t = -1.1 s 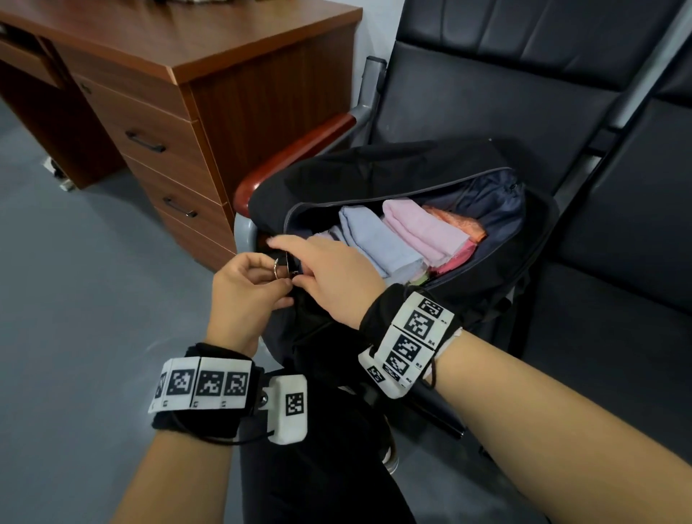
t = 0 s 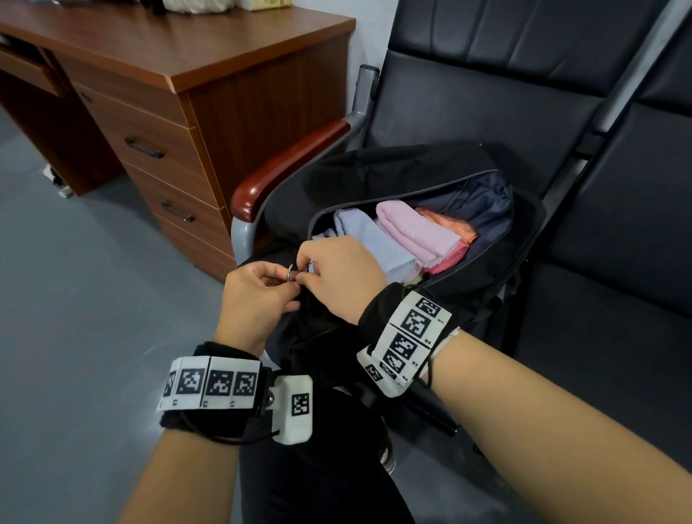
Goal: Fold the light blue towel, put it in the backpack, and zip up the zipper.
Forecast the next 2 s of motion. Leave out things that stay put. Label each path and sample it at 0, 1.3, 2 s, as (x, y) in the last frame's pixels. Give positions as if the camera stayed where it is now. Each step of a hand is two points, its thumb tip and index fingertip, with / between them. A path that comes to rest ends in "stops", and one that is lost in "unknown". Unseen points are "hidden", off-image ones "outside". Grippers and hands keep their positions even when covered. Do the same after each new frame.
black backpack: (387, 246) (400, 256) (414, 252)
left hand: (297, 285)/(294, 281) (388, 283)/(382, 250) (429, 249)/(429, 239)
right hand: (296, 271)/(300, 269) (406, 252)/(412, 247) (508, 215)/(519, 211)

